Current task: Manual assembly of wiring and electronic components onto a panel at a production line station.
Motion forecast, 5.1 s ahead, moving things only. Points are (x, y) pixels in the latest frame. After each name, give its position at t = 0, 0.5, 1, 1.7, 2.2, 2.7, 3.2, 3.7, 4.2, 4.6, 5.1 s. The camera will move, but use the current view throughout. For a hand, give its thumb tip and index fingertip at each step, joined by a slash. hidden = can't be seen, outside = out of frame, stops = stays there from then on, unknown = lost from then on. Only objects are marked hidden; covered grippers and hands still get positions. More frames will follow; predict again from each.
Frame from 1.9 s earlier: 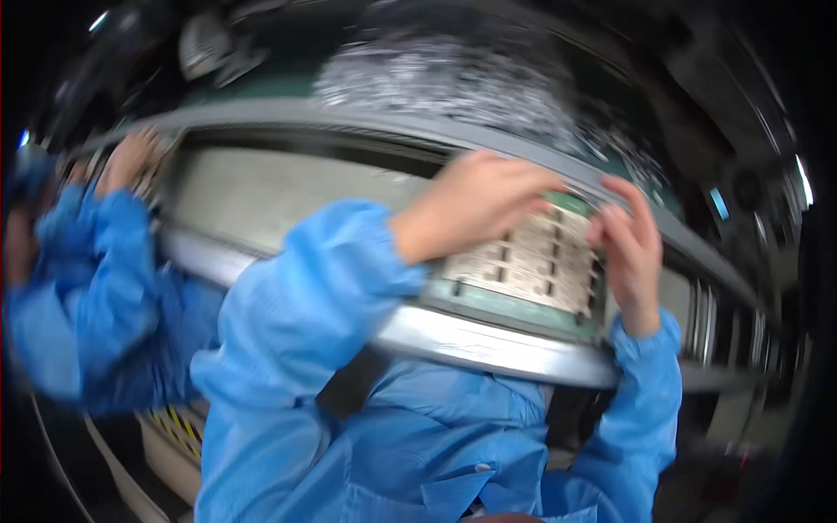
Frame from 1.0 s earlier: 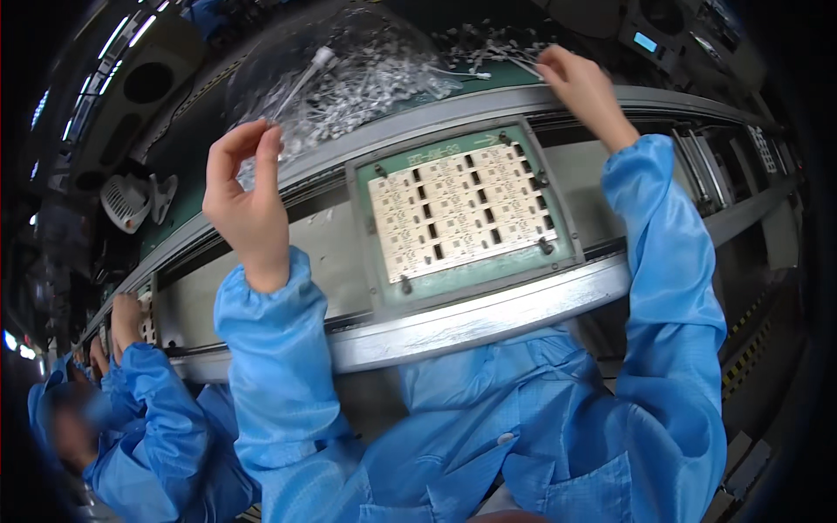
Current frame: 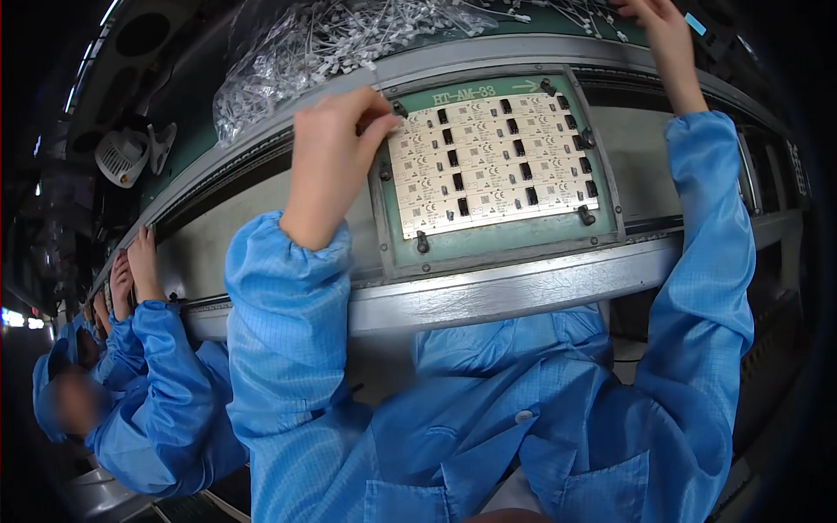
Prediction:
short white wire with connectors: (396, 115) (386, 94) (386, 90) (388, 91) (383, 95) (383, 95) (386, 91) (390, 88) (394, 83) (402, 94) hidden
short white wire with connectors: hidden hidden hidden hidden (508, 37) (512, 54) (451, 74) (457, 72) (444, 79) (429, 67) (429, 67)
left hand: (392, 120)/(383, 111) (387, 134)/(383, 131) (383, 131)/(382, 124) (388, 123)/(384, 119) (383, 134)/(380, 130) (384, 130)/(382, 122) (380, 96)/(379, 98) (387, 92)/(394, 92) (384, 94)/(392, 89) (395, 104)/(400, 99) (409, 116)/(411, 111)
right hand: outside outside (596, 6)/(588, 2) (569, 21)/(564, 18) (551, 57)/(547, 54) (534, 69)/(534, 68) (471, 109)/(471, 101) (480, 106)/(479, 99) (475, 101)/(459, 89) (419, 103)/(424, 94) (427, 119)/(428, 112)

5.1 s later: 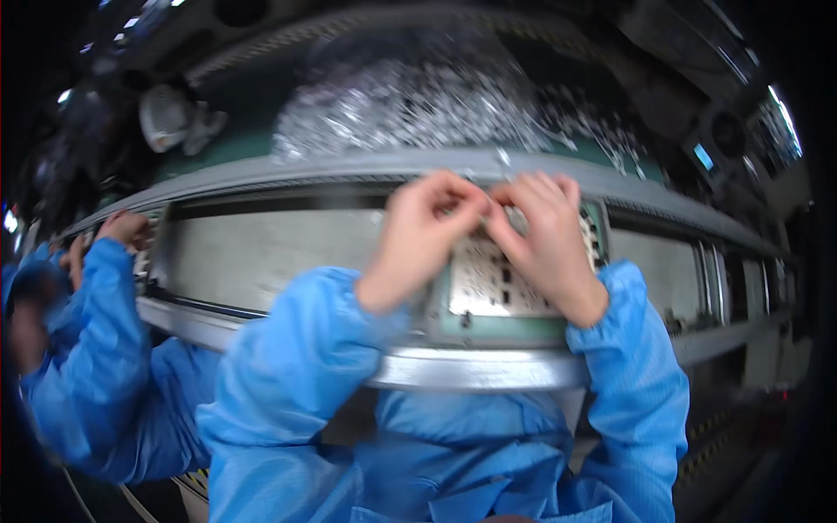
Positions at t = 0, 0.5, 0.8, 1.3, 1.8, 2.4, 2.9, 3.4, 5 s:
short white wire with connectors: hidden hidden hidden (490, 195) (494, 196) (495, 191) (496, 193) (496, 194) (462, 180)
left hand: (479, 203)/(479, 199) (487, 195)/(484, 192) (490, 203)/(489, 200) (480, 198)/(482, 195) (486, 200)/(486, 195) (486, 200)/(487, 194) (488, 203)/(487, 194) (474, 198)/(474, 189) (437, 225)/(454, 217)
right hand: (494, 211)/(497, 205) (500, 205)/(502, 202) (503, 212)/(504, 207) (499, 210)/(499, 204) (501, 208)/(501, 203) (502, 204)/(501, 199) (499, 204)/(503, 200) (500, 204)/(497, 195) (569, 143)/(563, 120)

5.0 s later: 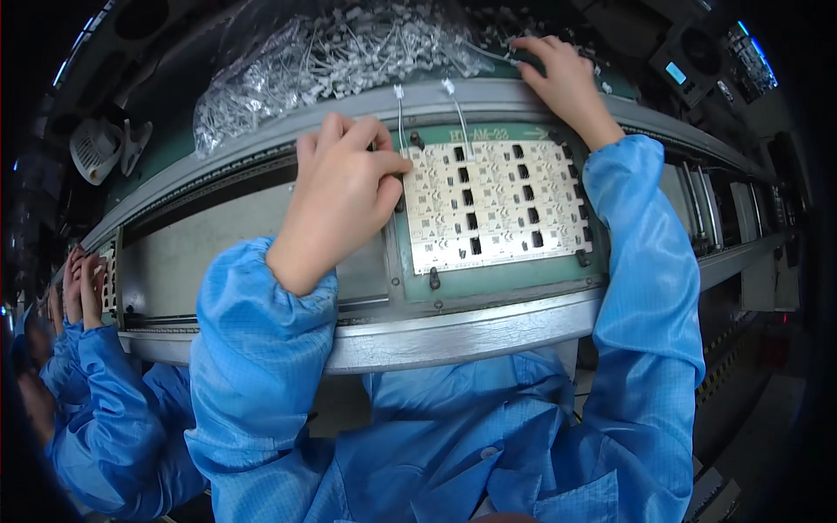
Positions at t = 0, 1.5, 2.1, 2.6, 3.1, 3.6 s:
short white wire with connectors: (490, 54) (558, 59) (517, 112) (521, 113) (519, 116) (526, 125)
short white wire with connectors: hidden (405, 99) hidden hidden (402, 113) (421, 128)
left hand: (381, 179)/(399, 166) (361, 127)/(365, 113) (393, 162)/(398, 154) (396, 169)/(401, 162) (402, 169)/(407, 159) (414, 180)/(415, 177)
right hand: (523, 65)/(512, 41) (615, 86)/(596, 67) (555, 140)/(553, 135) (559, 151)/(551, 142) (591, 170)/(548, 150) (576, 78)/(592, 72)

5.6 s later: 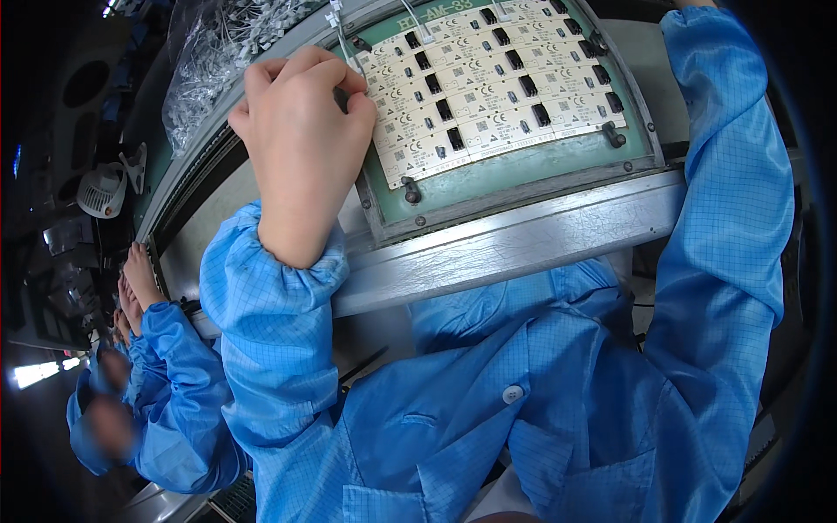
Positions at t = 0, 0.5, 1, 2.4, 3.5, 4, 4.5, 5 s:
short white wire with connectors: (345, 51) (350, 54) (361, 44) stops
short white wire with connectors: hidden hidden hidden (228, 12) (218, 72) (211, 67) (249, 30) (368, 58)
short white wire with connectors: hidden hidden hidden hidden (337, 179) (366, 84) outside hidden
left hand: (349, 97)/(347, 92) (350, 99)/(352, 93) (364, 93)/(355, 88) outside (176, 80)/(180, 66) (188, 81)/(182, 75) (300, 86)/(287, 63) (386, 107)/(379, 102)

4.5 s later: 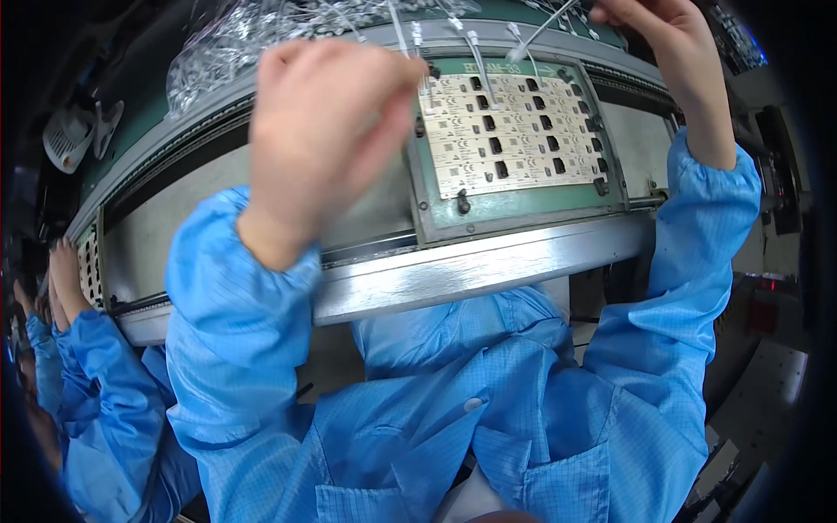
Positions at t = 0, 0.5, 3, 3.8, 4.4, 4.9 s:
short white wire with connectors: (398, 26) (432, 93) (440, 100) (433, 98) stops
short white wire with connectors: (547, 26) hidden hidden (535, 68) (530, 74) (535, 77)
left hand: (403, 96)/(423, 74) (422, 140)/(419, 134) (419, 142)/(422, 134) (343, 34)/(341, 26) (276, 5)/(270, 8) outside
right hand: outside (650, 29)/(641, 17) unknown

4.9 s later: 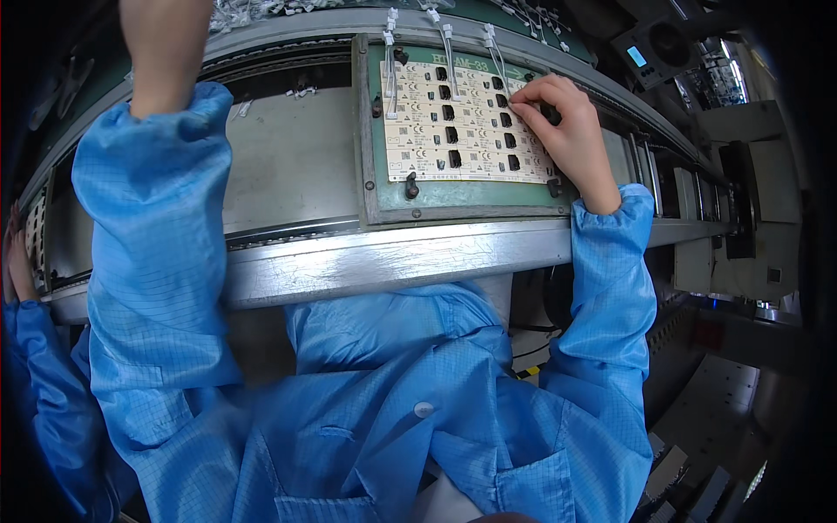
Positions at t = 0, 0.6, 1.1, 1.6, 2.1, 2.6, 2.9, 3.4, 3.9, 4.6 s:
short white wire with connectors: hidden outside (401, 55) (394, 83) (392, 86) (393, 93) (393, 93) (393, 93) hidden hidden
short white wire with connectors: hidden hidden hidden hidden hidden outside (469, 19) (458, 77) (465, 60) (453, 67)
short white wire with connectors: hidden hidden hidden hidden hidden outside outside (359, 10) (373, 11) (364, 21)
left hand: outside (406, 11)/(409, 2) (378, 101)/(381, 97) (370, 137)/(371, 132) (379, 172)/(376, 154) outside outside outside (356, 11)/outside (334, 11)/(349, 7)
right hand: (520, 105)/(520, 99) (534, 121)/(518, 107) (521, 30)/(535, 28) (541, 27)/(544, 29) outside (547, 3)/outside (490, 50)/(484, 36) (475, 115)/(474, 109) (493, 118)/(496, 113) (479, 113)/(484, 108)

